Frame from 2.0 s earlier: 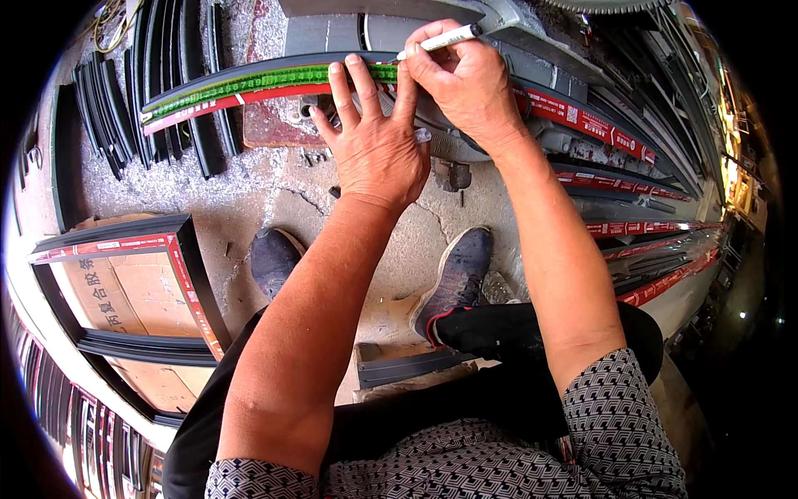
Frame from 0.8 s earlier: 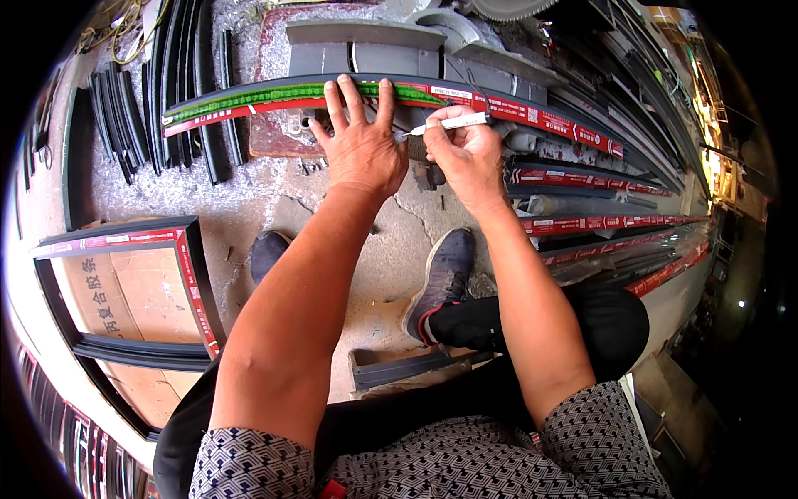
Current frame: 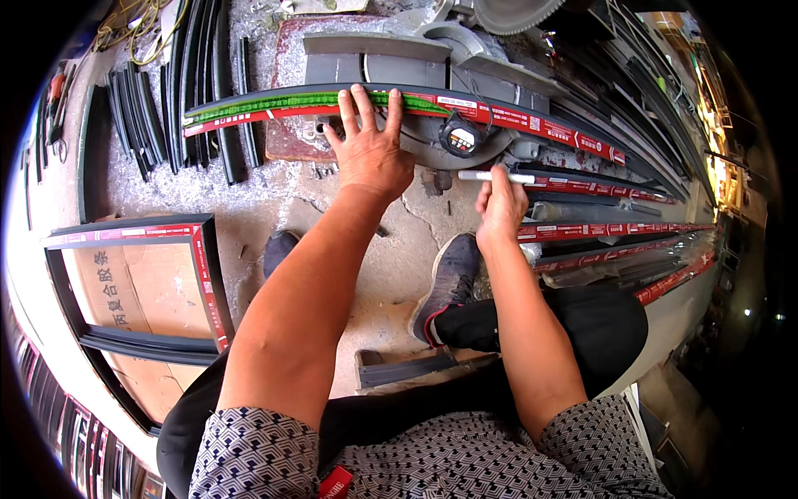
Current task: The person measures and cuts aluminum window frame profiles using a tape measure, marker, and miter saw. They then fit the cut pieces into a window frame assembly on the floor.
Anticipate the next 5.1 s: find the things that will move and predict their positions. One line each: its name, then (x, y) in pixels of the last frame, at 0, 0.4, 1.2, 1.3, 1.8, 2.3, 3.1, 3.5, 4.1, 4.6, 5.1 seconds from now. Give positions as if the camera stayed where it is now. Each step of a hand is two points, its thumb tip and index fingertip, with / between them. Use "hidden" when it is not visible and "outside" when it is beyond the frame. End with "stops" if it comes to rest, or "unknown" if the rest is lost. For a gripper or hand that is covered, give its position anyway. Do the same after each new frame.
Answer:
white marker pen: (496, 177) (462, 191) stops
black tape measure with green blade: (460, 137) (460, 137) (442, 148) (428, 167) (413, 241) (420, 225) (428, 227) stops
long aluminum profile with red film: (421, 101) (417, 103) (418, 101) (421, 103) (422, 104) (419, 106) (446, 97) (446, 98) (448, 96) (461, 91) (462, 91)
left hand: (399, 150)/(394, 92) (393, 150)/(391, 92) (377, 114)/(364, 87) (360, 96)/(344, 82) (256, 137)/(256, 83) (250, 114)/(249, 100) (280, 92)/(277, 84) (283, 87)/(283, 79) (278, 85)/(284, 70) (273, 80)/(276, 69) (282, 80)/(277, 72)
right hand: (492, 163)/(488, 178) (479, 148)/(505, 139) (427, 157)/(444, 128) (414, 181)/(428, 149) (407, 256)/(409, 226) (420, 236)/(422, 213) (568, 141)/(567, 154) (577, 128)/(568, 137) (582, 129)/(580, 129) (589, 126)/(588, 127) (590, 127)/(589, 128)

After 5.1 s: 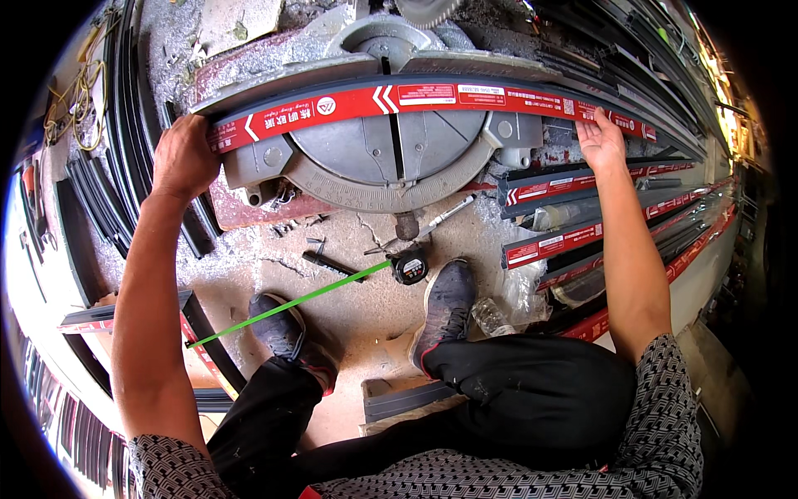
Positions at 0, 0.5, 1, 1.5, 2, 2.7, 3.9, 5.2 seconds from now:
long aluminum profile with red film: (424, 95) (424, 95) (429, 95) (427, 93) (420, 93) (396, 92) stops
miter saw head with teal handle: (429, 11) (429, 11) (429, 11) (479, 14) (562, 32) (514, 103) (515, 110) (510, 100)
left hand: (213, 141)/(204, 134) (212, 134)/(208, 119) (218, 124)/(209, 118) (223, 136)/(220, 115) (226, 124)/(221, 110) (219, 126)/(214, 118) (207, 138)/(209, 124) (206, 130)/(208, 115)
right hand: (596, 104)/(594, 105) (596, 104)/(595, 104) (631, 112)/(625, 127) unknown

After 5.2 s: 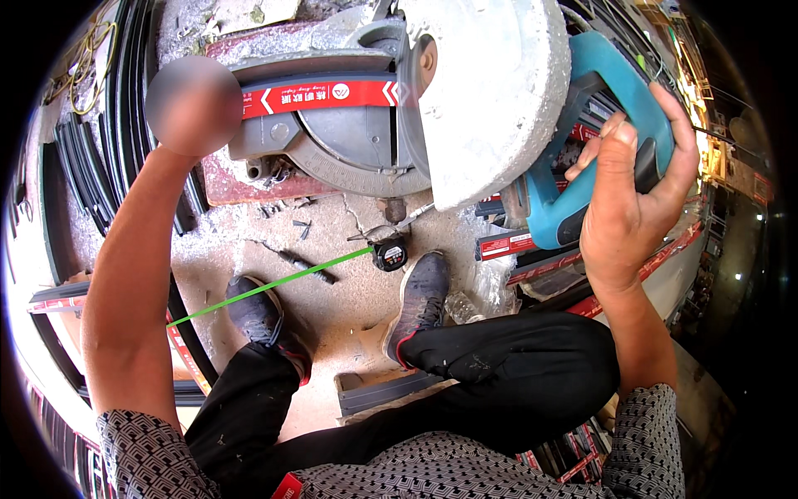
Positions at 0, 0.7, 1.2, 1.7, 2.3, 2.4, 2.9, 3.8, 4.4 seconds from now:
long aluminum profile with red film: (390, 92) (390, 93) (392, 92) (388, 92) (357, 93) (357, 93) (355, 91) (367, 92) (373, 92)
miter saw head with teal handle: (505, 100) (504, 100) (501, 99) (496, 99) (490, 62) (487, 61) (474, 63) (467, 86) (459, 89)
left hand: (211, 102)/(215, 88) (210, 108)/(214, 95) (211, 109)/(215, 97) (215, 107)/(214, 92) (200, 109)/(204, 100) (199, 109)/(203, 101) (198, 107)/(203, 100) (202, 107)/(207, 99) (205, 107)/(209, 97)
right hand: (618, 124)/(647, 88) (617, 126)/(647, 90) (617, 127)/(646, 90) (610, 126)/(643, 90) (593, 131)/(643, 99) (588, 132)/(638, 98) (575, 138)/(625, 100) (554, 166)/(619, 129) (541, 176)/(604, 136)

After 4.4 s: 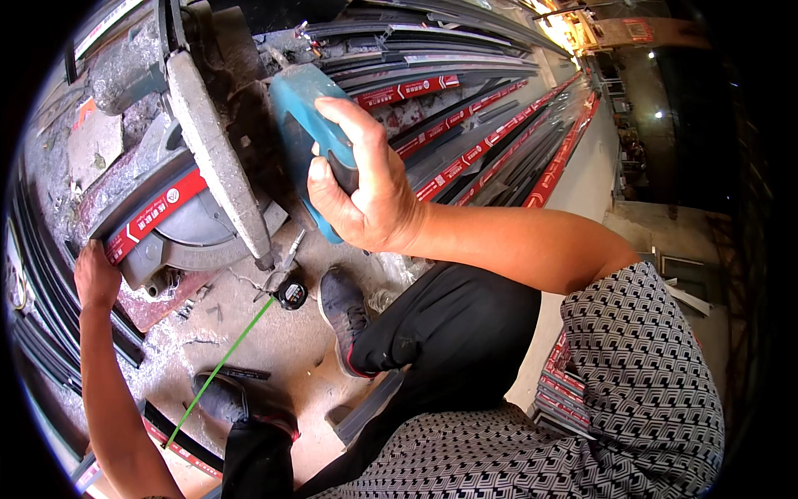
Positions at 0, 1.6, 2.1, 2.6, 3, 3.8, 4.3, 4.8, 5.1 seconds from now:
long aluminum profile with red film: (193, 182) (319, 122) stops
short aluminum profile with red film: hidden (101, 372) (140, 429) (141, 448) (161, 448) (189, 444) (190, 445) (195, 454) (195, 452)
miter saw head with teal handle: (231, 147) outside outside (161, 36) stops
left hand: (100, 259)/(99, 248) (122, 421)/(111, 422) (173, 453)/(168, 457) (173, 461)/(174, 465) (190, 464)/(189, 469) (216, 465)/(212, 477) (218, 461)/(211, 475) (202, 450)/(193, 467) (201, 447)/(192, 464)
right hand: (314, 171)/(330, 102) outside unknown

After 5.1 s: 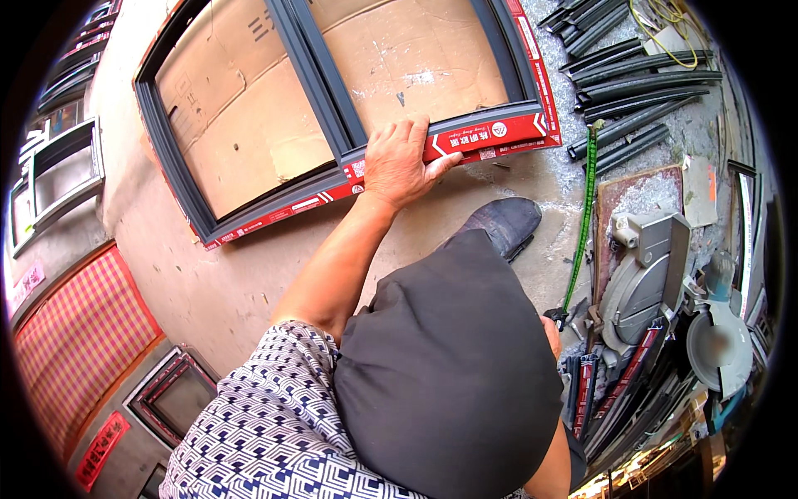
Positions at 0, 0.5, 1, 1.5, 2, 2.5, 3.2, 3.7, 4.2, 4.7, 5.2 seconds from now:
short aluminum profile with red film: (446, 141) (449, 146) (474, 171) (461, 134) (449, 132) (450, 125) (435, 73) (425, 58) (428, 55) (422, 62) (418, 65)
left hand: (456, 160)/(423, 117) (453, 163)/(435, 128) (478, 191)/(467, 154) (455, 156)/(439, 122) (433, 147)/(418, 116) (433, 146)/(419, 113) (430, 92)/(411, 64) (417, 61)/(398, 70) (411, 47)/(396, 62) (407, 43)/(392, 51) (437, 79)/(422, 49)
right hand: (538, 326)/(539, 318) (535, 327)/(537, 318) (531, 319)/(532, 313) (529, 300)/(530, 293) (523, 307)/(524, 300) (521, 304)/(521, 297) (523, 303)/(524, 296) (525, 303)/(525, 297) (524, 302)/(525, 296) (524, 303)/(524, 297) (531, 304)/(532, 298)

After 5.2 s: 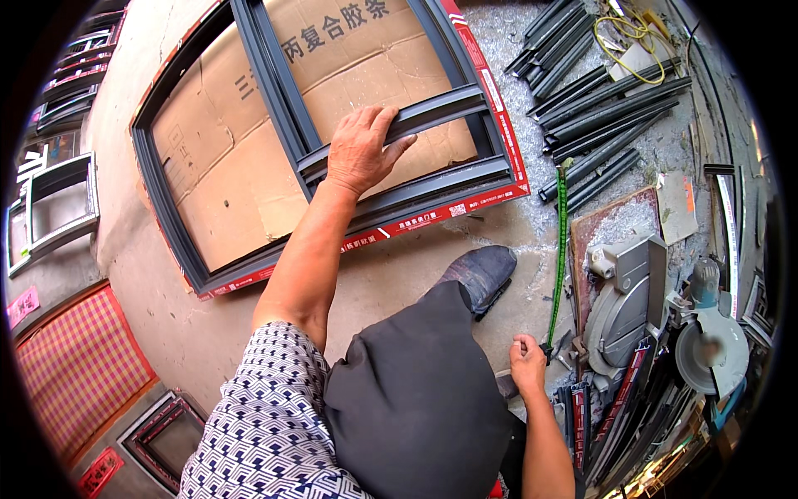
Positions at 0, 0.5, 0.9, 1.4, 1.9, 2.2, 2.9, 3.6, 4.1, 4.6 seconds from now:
short aluminum profile with red film: (391, 127) (354, 55) (331, 8) outside outside outside outside outside outside (330, 1)
left hand: (410, 139)/(395, 111) (375, 61)/(360, 39) (351, 12)/(337, 3) (353, 15)/outside (355, 5)/outside (357, 4)/outside outside (350, 2)/outside (347, 2)/outside (357, 9)/(342, 1)

